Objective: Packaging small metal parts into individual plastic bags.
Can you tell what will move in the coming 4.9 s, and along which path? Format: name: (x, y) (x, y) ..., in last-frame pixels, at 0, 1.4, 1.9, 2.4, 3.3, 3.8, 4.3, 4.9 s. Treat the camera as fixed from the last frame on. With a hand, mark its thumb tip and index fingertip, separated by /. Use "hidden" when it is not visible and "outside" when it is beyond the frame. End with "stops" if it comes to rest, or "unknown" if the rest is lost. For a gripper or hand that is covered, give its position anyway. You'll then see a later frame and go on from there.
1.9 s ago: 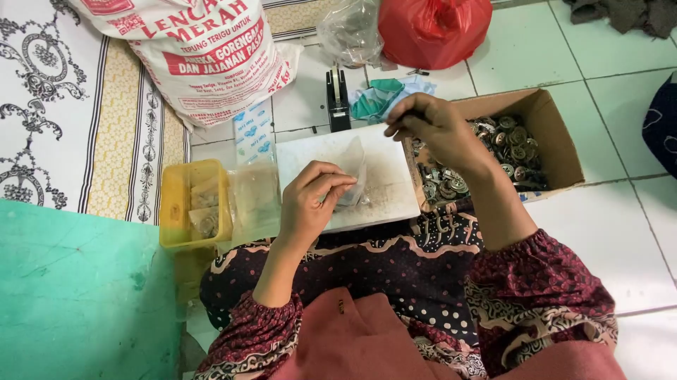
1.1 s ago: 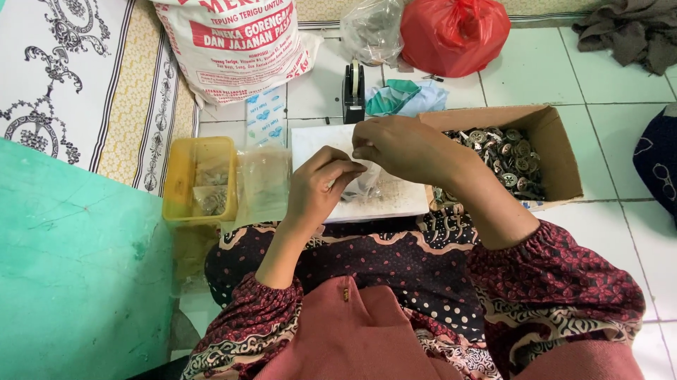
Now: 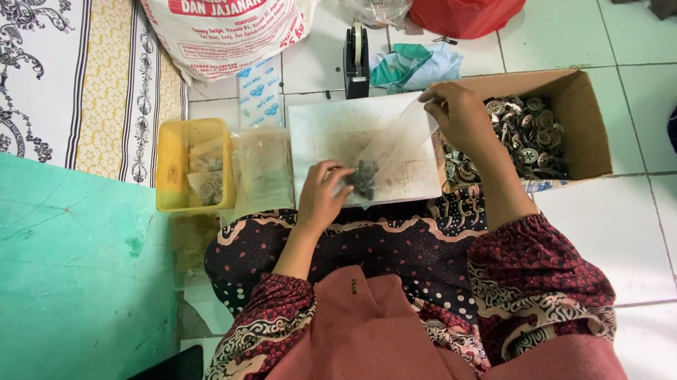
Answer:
clear plastic bag of small dark parts: (383, 160) (348, 145) (368, 153) (368, 154) (369, 138) (370, 144) stops
left hand: (352, 184)/(353, 169) (370, 187)/(360, 167) (352, 176)/(343, 159) (362, 179)/(359, 177) (388, 186)/(381, 168) (387, 177)/(387, 151) (358, 140)/(365, 127) (327, 128)/(331, 124)
right hand: (426, 108)/(424, 100) (365, 159)/(386, 124) (389, 169)/(389, 152) (381, 175)/(389, 150) (373, 173)/(362, 140) (360, 127)/(352, 104) (366, 99)/(370, 94) (377, 137)/(376, 133)

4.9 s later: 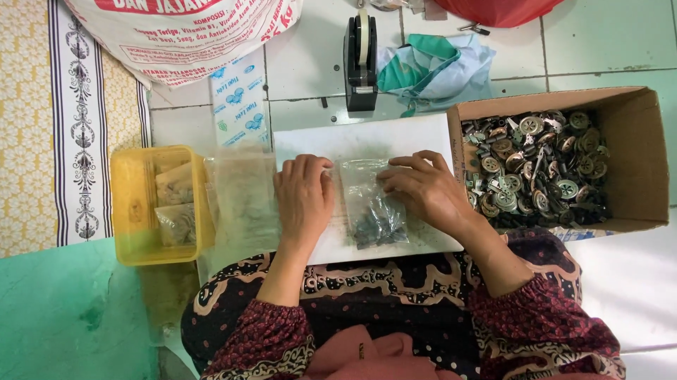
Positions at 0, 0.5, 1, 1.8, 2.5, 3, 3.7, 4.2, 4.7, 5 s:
left hand: (325, 174)/(330, 168) (357, 195)/(353, 182) (359, 193)/(347, 147) (346, 178)/(347, 177) (354, 190)/(349, 180) (348, 184)/(354, 186) (361, 190)/(359, 176) (347, 185)/(358, 184) (358, 187)/(363, 188) (356, 192)/(361, 188)
right hand: (390, 193)/(388, 191) (383, 175)/(386, 150) (380, 175)/(383, 158) (382, 175)/(383, 173) (381, 193)/(382, 170) (390, 182)/(388, 181) (389, 191)/(389, 181) (393, 176)/(391, 180) (406, 163)/(391, 163) (384, 105)/(383, 93)

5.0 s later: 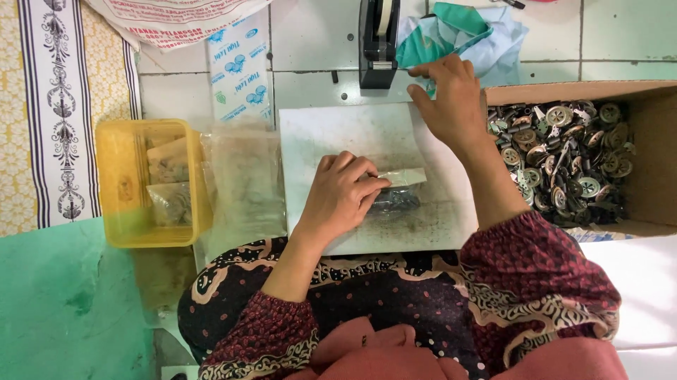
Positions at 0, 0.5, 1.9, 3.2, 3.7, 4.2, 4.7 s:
clear plastic bag of small dark parts: (395, 191) (382, 192) (386, 194) (394, 195) (392, 194) (413, 216) (388, 277)
left hand: (378, 187)/(385, 184) (373, 189)/(381, 182) (381, 186)/(377, 188) (382, 185)/(381, 185) (379, 179)/(377, 166) (405, 194)/(400, 164) (383, 249)/(394, 234)
right hand: (414, 90)/(414, 74) (383, 58)/(390, 61) (401, 134)/(407, 135) (397, 187)/(400, 183) (409, 179)/(415, 160) (440, 192)/(444, 186) (440, 256)/(448, 228)

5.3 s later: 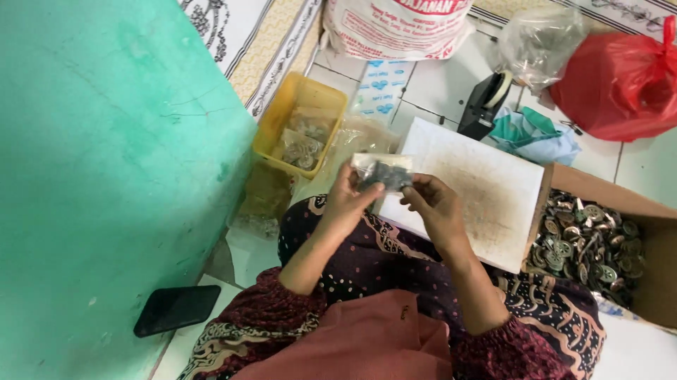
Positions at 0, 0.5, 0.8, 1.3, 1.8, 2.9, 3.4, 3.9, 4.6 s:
clear plastic bag of small dark parts: (382, 172) (289, 131) (311, 118) (387, 132) hidden hidden hidden hidden hidden
left hand: (389, 184)/(370, 160) (284, 129)/(262, 110) (317, 125)/(307, 106) (499, 172)/(507, 143) (563, 250)/(592, 234) (586, 205)/(613, 204) (594, 198)/(625, 197) (605, 226)/(600, 205) (544, 233)/(551, 225)
right hand: (404, 191)/(407, 181) (321, 141)/(325, 122) (397, 174)/(394, 164) (545, 214)/(547, 205) (629, 255)/(652, 252) (559, 219)/(575, 209) (537, 207)/(537, 201) (607, 228)/(598, 221) (561, 241)/(584, 241)

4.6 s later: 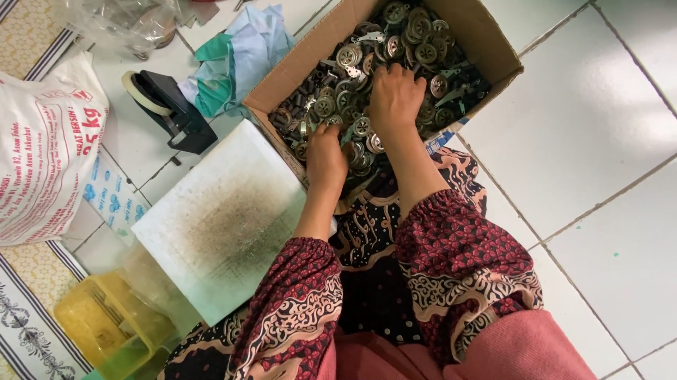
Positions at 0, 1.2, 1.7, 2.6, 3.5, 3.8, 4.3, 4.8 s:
flat tapered metal plates: hidden (317, 139) (312, 144) (232, 246) (223, 250) stops
flat tapered metal plates: hidden hidden hidden hidden hidden (340, 122) (286, 200) (224, 260)
left hand: (345, 146)/(342, 129) (312, 137)/(307, 124) (300, 149)/(297, 133) (233, 242)/(202, 229) (339, 139)/(336, 134) (331, 130)/(331, 112) (281, 206)/(274, 200) (201, 277)/(197, 269)
right hand: (377, 106)/(387, 80) (365, 112)/(365, 104) (319, 151)/(319, 143) (306, 155)/(297, 146) (366, 123)/(366, 117) (346, 130)/(345, 125) (286, 213)/(279, 204) (234, 271)/(232, 261)

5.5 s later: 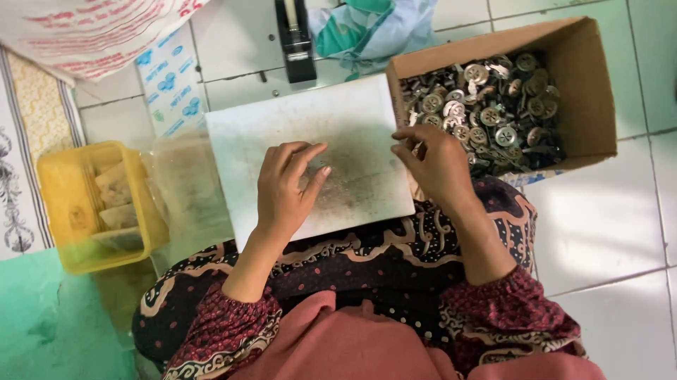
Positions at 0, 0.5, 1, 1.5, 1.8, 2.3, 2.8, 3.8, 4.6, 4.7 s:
flat perforated metal plate: hidden hidden hidden hidden hidden hidden hidden (514, 95) (480, 113) (445, 134)
left hand: (329, 164)/(326, 146) (493, 153)/(516, 135) (451, 126)/(454, 121) (456, 137)/(463, 123) (449, 139)/(455, 126) (450, 140)/(453, 127) (472, 149)/(482, 137) (493, 133)/(492, 127) (474, 142)/(464, 137) (427, 162)/(420, 156)
right hand: (399, 153)/(397, 138) (550, 123)/(569, 104) (528, 113)/(523, 91) (525, 129)/(527, 119) (494, 140)/(496, 132) (496, 131)/(494, 118) (498, 128)/(504, 114) (512, 107)/(510, 107) (482, 129)/(486, 131) (446, 156)/(451, 151)

